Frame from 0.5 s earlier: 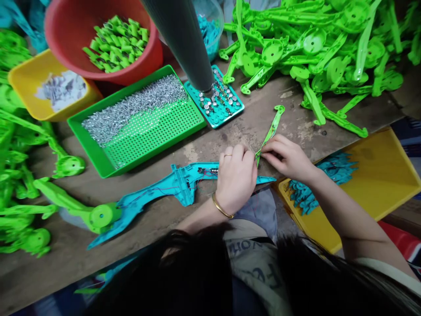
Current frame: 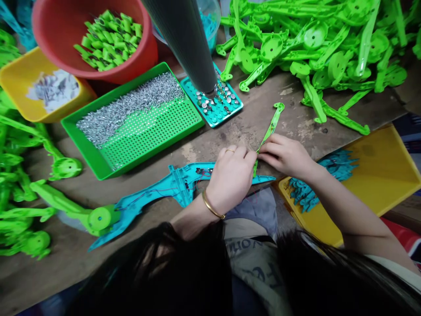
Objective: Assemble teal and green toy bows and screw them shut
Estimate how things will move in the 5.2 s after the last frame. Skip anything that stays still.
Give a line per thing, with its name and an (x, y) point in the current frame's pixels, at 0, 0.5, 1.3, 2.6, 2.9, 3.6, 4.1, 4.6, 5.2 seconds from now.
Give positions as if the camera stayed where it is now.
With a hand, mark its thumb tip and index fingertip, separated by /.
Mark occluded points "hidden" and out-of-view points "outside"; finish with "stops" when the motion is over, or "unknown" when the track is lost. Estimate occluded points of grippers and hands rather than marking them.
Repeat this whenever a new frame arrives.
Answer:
green bow limb half with open ribbed side: (267, 137) (267, 135) (263, 134) (262, 135) (263, 135) (263, 134) (262, 131) (251, 142) (251, 142)
left hand: (250, 163)/(252, 160) (231, 179)/(235, 172) (220, 176)/(228, 173) (215, 165)/(220, 167) (213, 166)/(221, 167) (213, 165)/(220, 170) (215, 170)/(216, 170) (230, 184)/(224, 169) (237, 184)/(233, 168)
right hand: (259, 156)/(259, 156) (256, 155)/(255, 150) (255, 153)/(249, 155) (229, 167)/(230, 165) (226, 167)/(225, 165) (226, 166)/(227, 166) (225, 170)/(226, 169) outside unknown

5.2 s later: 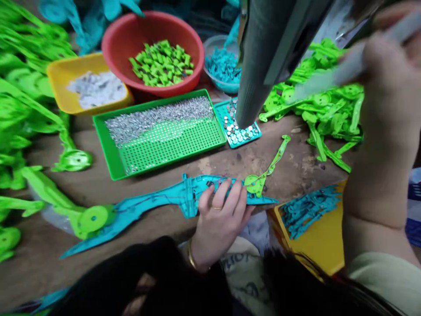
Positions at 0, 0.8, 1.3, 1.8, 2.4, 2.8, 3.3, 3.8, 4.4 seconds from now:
translucent plastic blade insert: hidden (286, 171) (280, 171) (277, 171) (277, 168) (280, 173) (283, 168) stops
green bow limb cover with smooth disc: hidden hidden hidden hidden hidden hidden (356, 108) (300, 147) (284, 169)
left hand: (250, 205)/(249, 189) (258, 198)/(252, 186) (264, 206)/(252, 186) (264, 206)/(254, 185) (262, 208)/(265, 186) (259, 208)/(262, 187) (259, 205)/(264, 186) (272, 198)/(266, 167) (248, 206)/(248, 192)

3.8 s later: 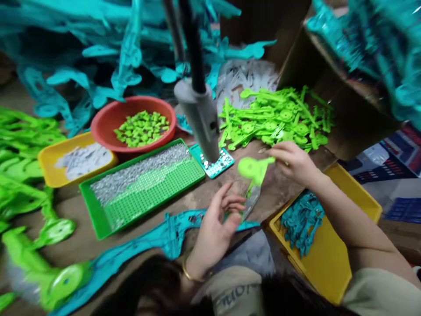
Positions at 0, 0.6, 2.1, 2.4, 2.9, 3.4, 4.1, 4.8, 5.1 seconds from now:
translucent plastic blade insert: (253, 200) (253, 200) (253, 200) (253, 200) (253, 200) (253, 200) (255, 194) (260, 188) (262, 188)
green bow limb cover with smooth disc: (262, 165) (256, 186) (248, 192) (248, 192) (251, 190) (251, 190) (252, 191) (259, 185) (265, 182)
left hand: (244, 213)/(238, 189) (234, 229)/(232, 215) (223, 217)/(226, 217) (223, 216)/(225, 218) (223, 217)/(225, 217) (239, 231)/(241, 213) (240, 230)/(238, 215) (257, 204)/(251, 199) (264, 196)/(260, 202)
right hand: (278, 156)/(267, 153) (247, 219)/(239, 195) (241, 230)/(229, 206) (241, 230)/(231, 207) (240, 230)/(231, 207) (243, 228)/(232, 197) (257, 171)/(261, 167) (264, 168)/(269, 158) (260, 181)/(260, 178)

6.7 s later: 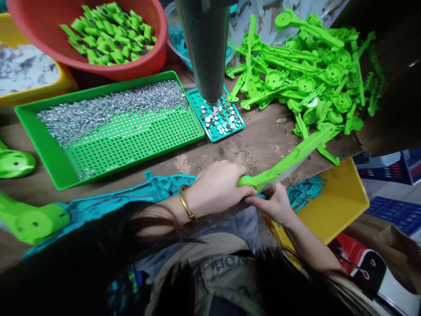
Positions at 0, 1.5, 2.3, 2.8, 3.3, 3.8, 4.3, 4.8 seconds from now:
translucent plastic blade insert: (293, 167) hidden (265, 173) stops
green bow limb cover with smooth disc: (287, 164) (283, 170) (262, 173) (257, 171) stops
left hand: (255, 190)/(242, 187) (249, 193)/(238, 192) (226, 190)/(225, 174) (166, 211)/(170, 207) (157, 219)/(165, 204) (137, 235)/(148, 221) (143, 223)/(150, 223) (148, 221)/(156, 219)
right hand: (247, 206)/(247, 193) (270, 175)/(271, 173) (279, 146)/(282, 139) (213, 197)/(214, 193) (190, 200)/(193, 197) (171, 209)/(169, 202) (187, 208)/(179, 203) (183, 191)/(183, 186)

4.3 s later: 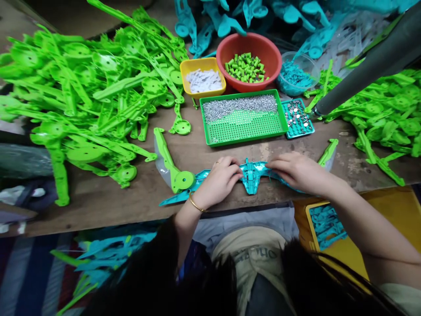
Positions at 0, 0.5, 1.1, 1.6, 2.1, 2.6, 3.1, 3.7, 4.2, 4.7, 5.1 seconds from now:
left hand: (242, 175)/(242, 178) (243, 175)/(245, 177) (264, 166)/(264, 167) (265, 172)/(265, 172) (263, 171)/(263, 170) (261, 176)/(261, 174) (262, 176)/(261, 177) (261, 176)/(263, 176) (264, 180)/(265, 174) (264, 173)/(261, 176) (266, 175)/(263, 173)
right hand: (275, 171)/(265, 168) (273, 158)/(269, 158) (267, 161)/(260, 164) (278, 162)/(274, 162) (272, 168)/(268, 168) (262, 166)/(260, 165) (264, 168)/(260, 168) (271, 177)/(266, 168) (267, 176)/(265, 174) (273, 173)/(272, 171) (269, 174)/(271, 173)

